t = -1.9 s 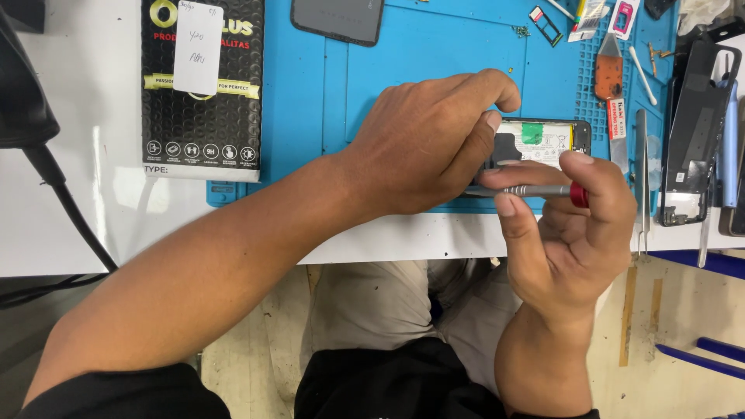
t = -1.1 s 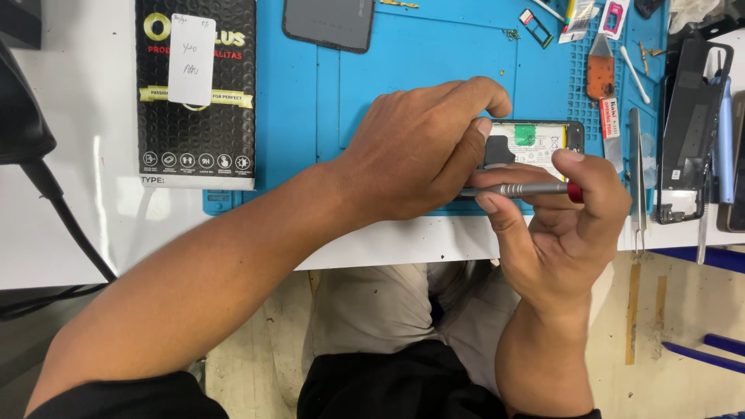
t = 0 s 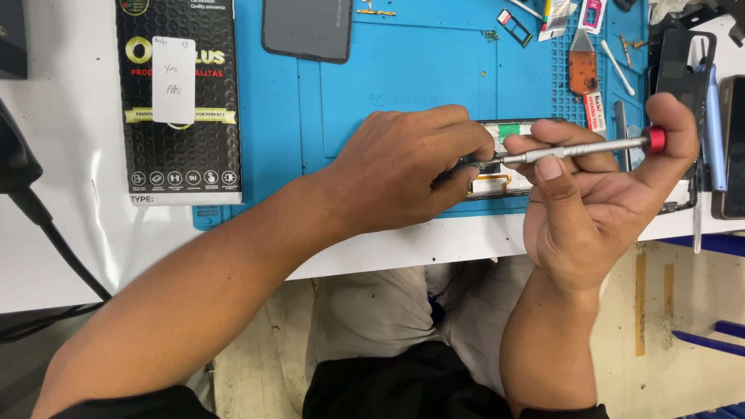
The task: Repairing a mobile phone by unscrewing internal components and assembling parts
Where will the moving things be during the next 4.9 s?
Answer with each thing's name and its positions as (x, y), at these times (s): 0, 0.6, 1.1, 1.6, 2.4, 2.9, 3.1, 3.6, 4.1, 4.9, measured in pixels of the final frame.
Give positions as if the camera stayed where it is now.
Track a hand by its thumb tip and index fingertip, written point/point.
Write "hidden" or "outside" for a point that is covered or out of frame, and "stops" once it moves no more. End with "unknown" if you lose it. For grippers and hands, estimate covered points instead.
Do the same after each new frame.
silver precision screwdriver with red cap: (570, 150) (575, 151) (603, 160) (593, 161) (552, 170) (535, 173) (532, 173) (521, 176) (516, 181) (511, 170)
left hand: (464, 165)/(475, 162) (468, 153)/(471, 165) (471, 142)/(474, 155) (468, 144)/(466, 158) (455, 118)/(479, 104) (455, 118)/(478, 88) (454, 116)/(477, 87) (453, 116)/(479, 85) (454, 118)/(480, 90) (453, 117)/(478, 92)
right hand: (545, 158)/(651, 107) (548, 159)/(652, 108) (584, 162)/(712, 134) (571, 160)/(697, 139) (526, 171)/(632, 133) (508, 173)/(609, 132) (507, 174)/(600, 134) (494, 184)/(588, 134) (495, 187)/(564, 150) (478, 173)/(542, 137)

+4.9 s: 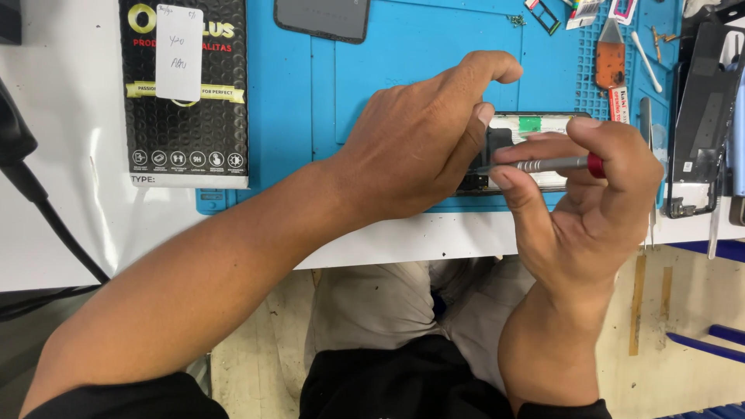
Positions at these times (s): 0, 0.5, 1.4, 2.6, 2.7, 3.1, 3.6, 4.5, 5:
right hand: (502, 168)/(577, 132) (521, 178)/(589, 136) (521, 173)/(597, 124) (511, 174)/(592, 135) (508, 175)/(593, 134) (509, 183)/(596, 133) (512, 175)/(593, 131) (507, 174)/(599, 132) (510, 173)/(603, 128)

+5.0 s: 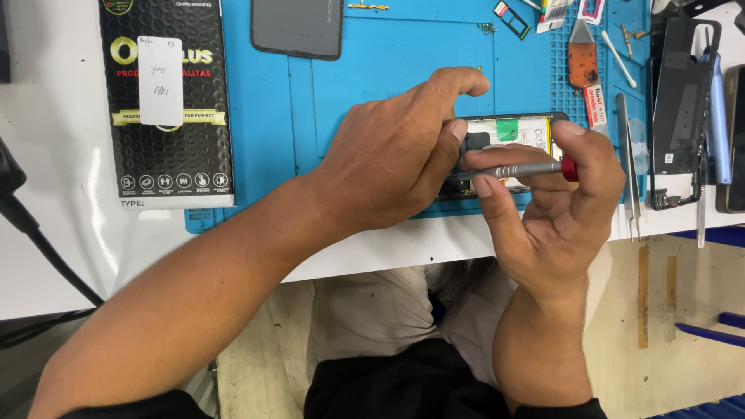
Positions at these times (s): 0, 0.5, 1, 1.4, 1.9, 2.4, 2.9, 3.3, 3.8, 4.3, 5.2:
silver precision screwdriver with red cap: (513, 170) (570, 150) (577, 152) (588, 153) (592, 150) (609, 150) (605, 154) (585, 161) (515, 175) (507, 173) (489, 180)
left hand: (456, 121)/(477, 91) (453, 150)/(466, 152) (465, 159)/(468, 164) (469, 159)/(461, 167) (466, 152)/(454, 163) (473, 153)/(474, 156) (471, 152)/(468, 162) (434, 138)/(472, 147) (425, 120)/(461, 108) (424, 116)/(461, 97) (422, 104)/(456, 80)
right hand: (484, 177)/(562, 131) (541, 155)/(666, 99) (545, 158)/(670, 104) (556, 159)/(685, 104) (562, 156)/(691, 105) (587, 154)/(728, 109) (577, 157)/(719, 122) (560, 163)/(682, 124) (485, 182)/(574, 132) (482, 182)/(563, 131) (475, 189)/(526, 148)

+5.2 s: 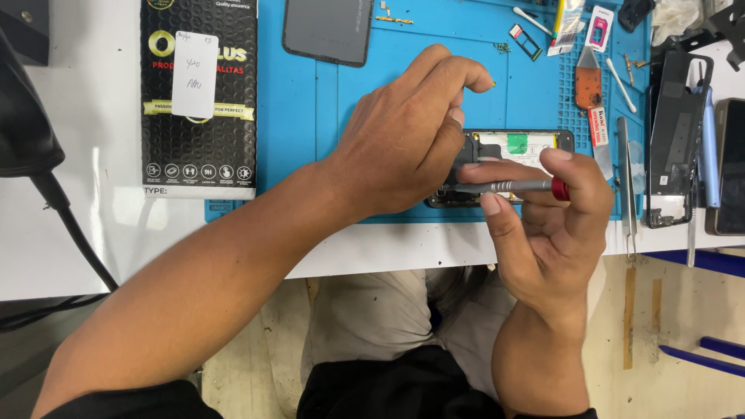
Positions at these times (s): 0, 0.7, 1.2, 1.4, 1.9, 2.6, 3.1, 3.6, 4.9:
silver precision screwdriver with red cap: (508, 186) (514, 181) (516, 181) (511, 182) (514, 183) (512, 184) (570, 159) (578, 157) (597, 169)
left hand: (447, 112)/(480, 92) (449, 115)/(487, 90) (447, 119)/(489, 88) (448, 116)/(488, 88) (446, 119)/(486, 90) (445, 122)/(484, 93) (462, 160)/(473, 157) (471, 167)/(476, 180) (474, 156)/(471, 164)
right hand: (491, 195)/(546, 158) (489, 190)/(549, 150) (478, 202)/(553, 152) (492, 190)/(546, 152) (485, 189)/(550, 153) (479, 192)/(547, 157) (543, 164)/(637, 118) (562, 159)/(652, 116) (574, 167)/(683, 148)

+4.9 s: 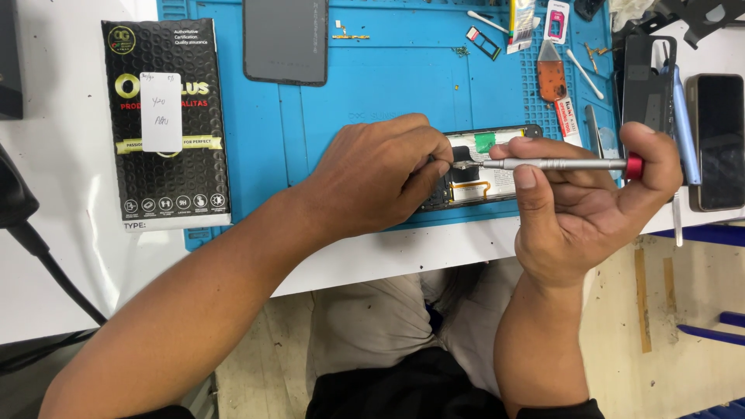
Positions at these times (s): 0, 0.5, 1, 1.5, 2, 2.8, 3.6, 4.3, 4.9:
silver precision screwdriver with red cap: (547, 164) (532, 160) (480, 161) (470, 157) (446, 130) (464, 140) (460, 143) (465, 143) (468, 141)
left hand: (437, 161)/(437, 168) (422, 141)/(444, 130) (396, 107)/(417, 87) (401, 115)/(423, 88) (394, 104)/(412, 79) (404, 110)/(422, 81) (410, 115)/(428, 86) (412, 119)/(429, 87) (412, 122)/(430, 91)
right hand: (527, 164)/(621, 137) (516, 160)/(605, 130) (460, 163)/(526, 127) (447, 163)/(505, 120) (440, 143)/(455, 79) (436, 157)/(486, 101) (448, 161)/(477, 101) (435, 163)/(485, 104) (443, 158)/(486, 102)

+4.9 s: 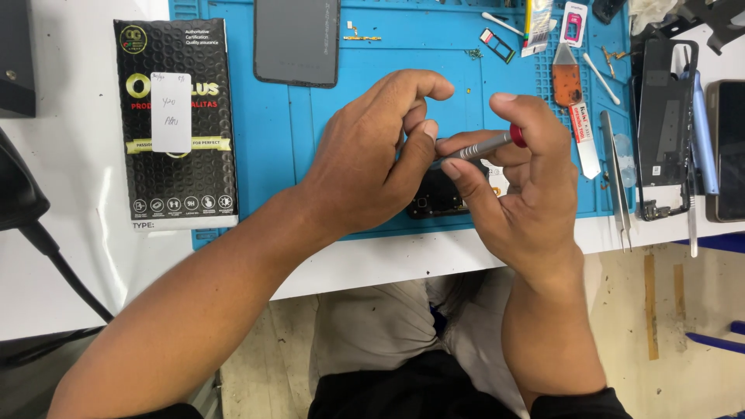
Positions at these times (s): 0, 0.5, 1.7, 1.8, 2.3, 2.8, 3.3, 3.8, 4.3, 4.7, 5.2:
silver precision screwdriver with red cap: (480, 148) (541, 123) (568, 126) (566, 128) (540, 124) (508, 124) (498, 124) (501, 119) (490, 122) (489, 118) (469, 99)
left hand: (423, 128)/(442, 96) (443, 161)/(443, 152) (439, 141)/(444, 154) (437, 142)/(443, 153) (420, 129)/(446, 132) (403, 122)/(440, 116) (400, 116)/(438, 102) (393, 125)/(433, 101) (399, 127)/(435, 101) (395, 132)/(435, 103) (390, 128)/(418, 81)
right hand: (453, 164)/(499, 109) (513, 113)/(609, 62) (540, 119)/(654, 75) (538, 124)/(657, 79) (513, 121)/(613, 72) (480, 125)/(550, 76) (459, 136)/(522, 88) (468, 127)/(522, 80) (468, 134)/(516, 78) (468, 129)/(518, 68) (445, 118)/(477, 44)

